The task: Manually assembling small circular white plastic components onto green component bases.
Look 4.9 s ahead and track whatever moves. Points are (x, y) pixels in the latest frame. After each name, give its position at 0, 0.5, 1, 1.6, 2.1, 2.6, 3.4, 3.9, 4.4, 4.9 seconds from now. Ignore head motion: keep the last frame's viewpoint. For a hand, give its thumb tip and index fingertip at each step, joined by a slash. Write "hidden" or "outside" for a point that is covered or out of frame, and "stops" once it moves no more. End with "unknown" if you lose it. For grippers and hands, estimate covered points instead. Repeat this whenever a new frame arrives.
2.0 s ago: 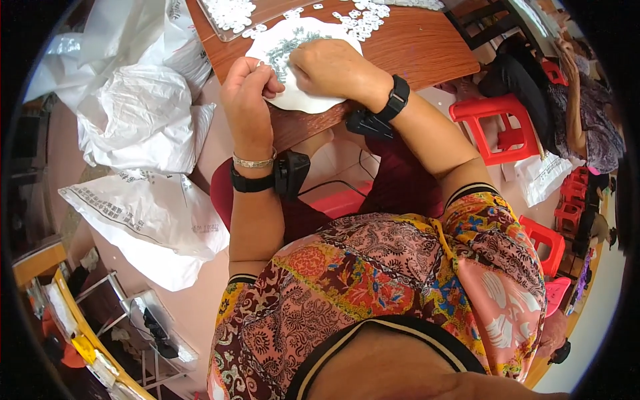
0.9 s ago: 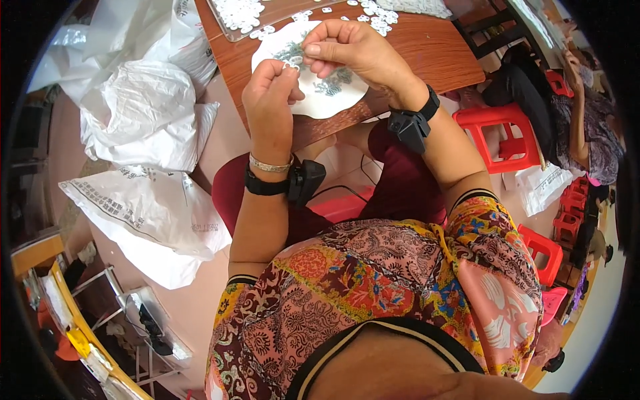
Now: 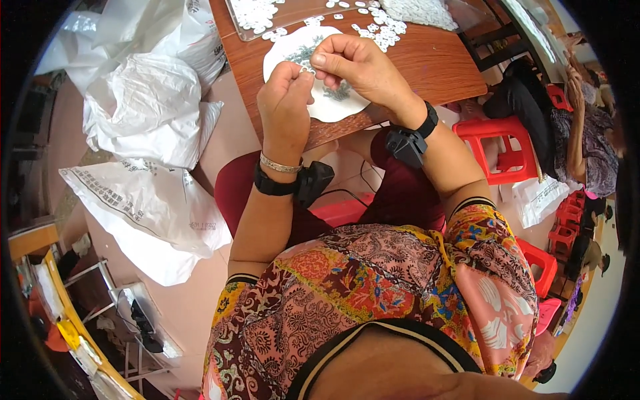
small white plastic base: (307, 70) (305, 73) (307, 77) (305, 71) (277, 66) (265, 67) (283, 69) (298, 73) (303, 73) (306, 73)
left hand: (307, 74)/(310, 80) (306, 77)/(309, 84) (307, 81)/(311, 89) (304, 75)/(308, 87) (277, 68)/(283, 76) (260, 70)/(269, 73) (281, 70)/(288, 78) (297, 73)/(302, 85) (301, 77)/(305, 86) (306, 78)/(308, 84)
right hand: (314, 60)/(315, 69) (311, 68)/(314, 75) (308, 73)/(314, 78) (314, 63)/(306, 66) (385, 29)/(386, 27) (332, 50)/(329, 44) (320, 56)/(316, 52) (318, 57)/(310, 52) (320, 60)/(312, 53) (322, 58)/(316, 52)

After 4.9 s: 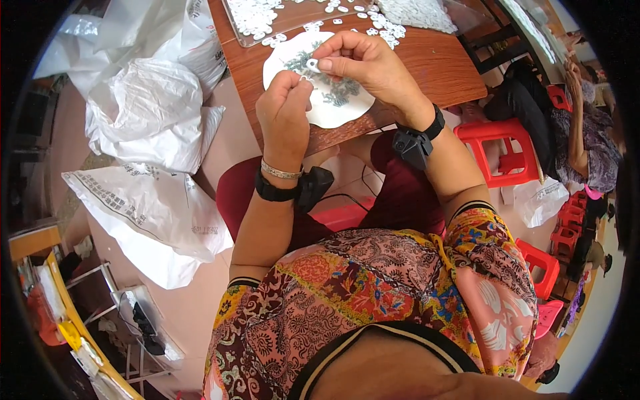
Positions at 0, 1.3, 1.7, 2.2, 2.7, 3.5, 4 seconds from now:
small white plastic ring: (313, 65) (309, 76) (312, 80) (309, 86) hidden hidden hidden
left hand: (305, 85)/(308, 90) (301, 79)/(312, 88) (299, 77)/(314, 88) (297, 83)/(313, 91) (254, 77)/(271, 72) (255, 70)/(271, 67) (276, 75)/(299, 84)
right hand: (321, 64)/(315, 58) (316, 92)/(306, 68) (312, 89)/(301, 70) (308, 93)/(305, 83) outside (348, 26)/(348, 23) (304, 67)/(293, 59)

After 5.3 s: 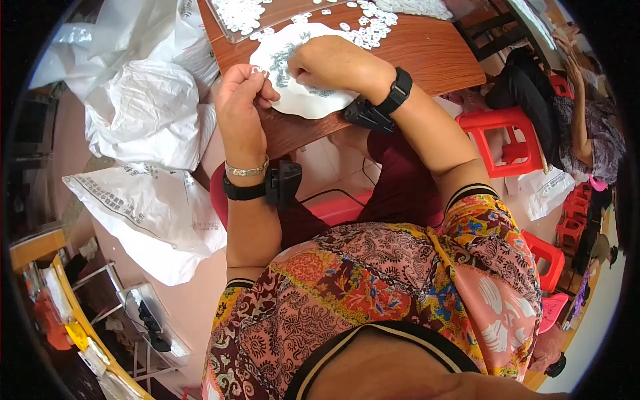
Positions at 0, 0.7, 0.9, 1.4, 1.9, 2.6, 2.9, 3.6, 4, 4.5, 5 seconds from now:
small white plastic base: (259, 70) (272, 68) (275, 68) (279, 68) stops
tiny grey-green metal piece: hidden hidden (287, 53) (280, 63) (282, 62) (284, 63) (282, 64) (283, 69) (281, 65) (288, 60) (287, 64)
left hand: (255, 71)/(263, 75) (269, 71)/(276, 76) (275, 71)/(280, 78) (278, 72)/(282, 77) (279, 72)/(284, 78) (282, 74)/(285, 78) (282, 74)/(286, 81) (283, 77)/(283, 80) (279, 75)/(285, 80) (281, 74)/(287, 79) (284, 75)/(289, 81)
right hand: (304, 76)/(302, 72) (297, 46)/(290, 45) (292, 51)/(285, 53) (285, 59)/(285, 65) (287, 59)/(291, 66) (288, 59)/(299, 66) (286, 64)/(294, 68) (286, 67)/(297, 71) (285, 66)/(295, 72) (292, 56)/(296, 62) (290, 64)/(296, 69)

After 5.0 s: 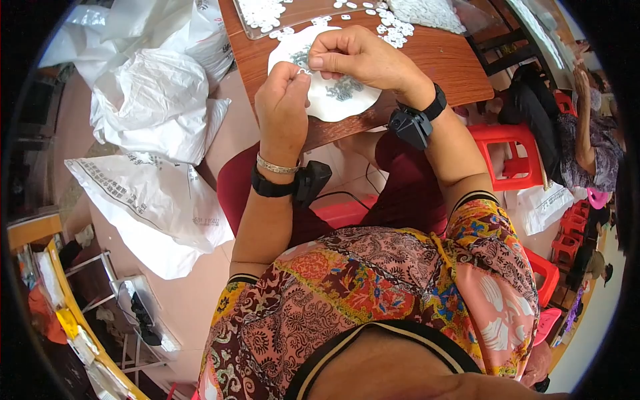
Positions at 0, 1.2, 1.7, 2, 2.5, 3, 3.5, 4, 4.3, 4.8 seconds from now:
small white plastic ring: hidden hidden hidden hidden hidden hidden (320, 42) (302, 60) (306, 53) (304, 58)
left hand: (303, 76)/(307, 82) (306, 77)/(310, 83) (309, 78)/(312, 84) (309, 81)/(311, 86) (299, 75)/(305, 81) (299, 75)/(306, 80) (296, 72)/(303, 75) (287, 69)/(298, 69) (292, 72)/(299, 78) (296, 74)/(302, 79)
right hand: (311, 66)/(315, 71) (333, 52)/(329, 55) (319, 71)/(321, 71) (317, 73)/(325, 72) (351, 23)/(353, 29) (360, 30)/(362, 26) (324, 41)/(314, 40) (310, 66)/(297, 56) (313, 57)/(301, 47) (312, 62)/(300, 52)

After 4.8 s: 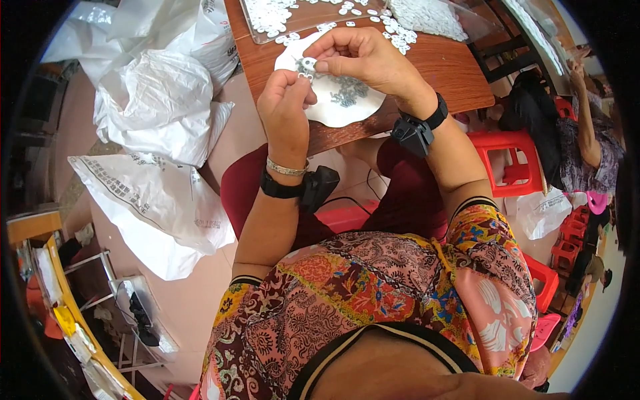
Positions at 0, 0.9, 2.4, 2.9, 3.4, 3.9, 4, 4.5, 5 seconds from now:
small white plastic base: (305, 76) (309, 77) outside hidden hidden hidden hidden hidden hidden
small white plastic ring: (310, 64) (312, 71) outside hidden hidden hidden hidden hidden hidden
small white plastic base: hidden hidden hidden hidden hidden (330, 68) (323, 76) (313, 79) (300, 77)
left hand: (303, 79)/(307, 85) (302, 77)/(314, 85) (281, 76)/(298, 78) (247, 75)/(262, 73) (259, 72)/(276, 72) (284, 74)/(300, 77) (296, 73)/(310, 79) (304, 76)/(316, 84) (301, 81)/(305, 91)
right hand: (318, 68)/(307, 58) (319, 86)/(303, 64) outside (323, 40)/(320, 32) (327, 72)/(324, 67) (337, 66)/(334, 63) (333, 75)/(327, 72) (322, 84)/(316, 75) (329, 76)/(324, 70)

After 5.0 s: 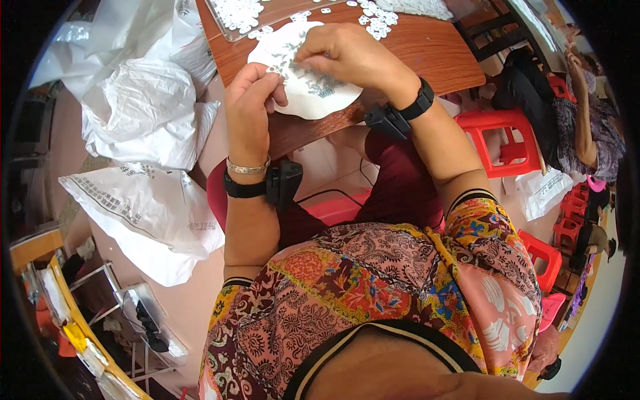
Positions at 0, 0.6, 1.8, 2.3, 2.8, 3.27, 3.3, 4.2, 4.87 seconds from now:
small white plastic base: (274, 71) (274, 67) (288, 70) stops
left hand: (274, 75)/(280, 84) (276, 70)/(281, 78) (286, 75)/(294, 83) (287, 76)/(292, 81) (289, 76)/(292, 81) (288, 79)/(291, 83) (288, 80)/(291, 84) (275, 72)/(284, 82) (282, 70)/(293, 81)
right hand: (306, 66)/(300, 61) (304, 64)/(306, 62) (296, 57)/(293, 61) (293, 59)/(295, 67) (294, 59)/(296, 68) (292, 65)/(293, 73) (291, 66)/(293, 73) (349, 33)/(347, 28) (319, 41)/(306, 34)

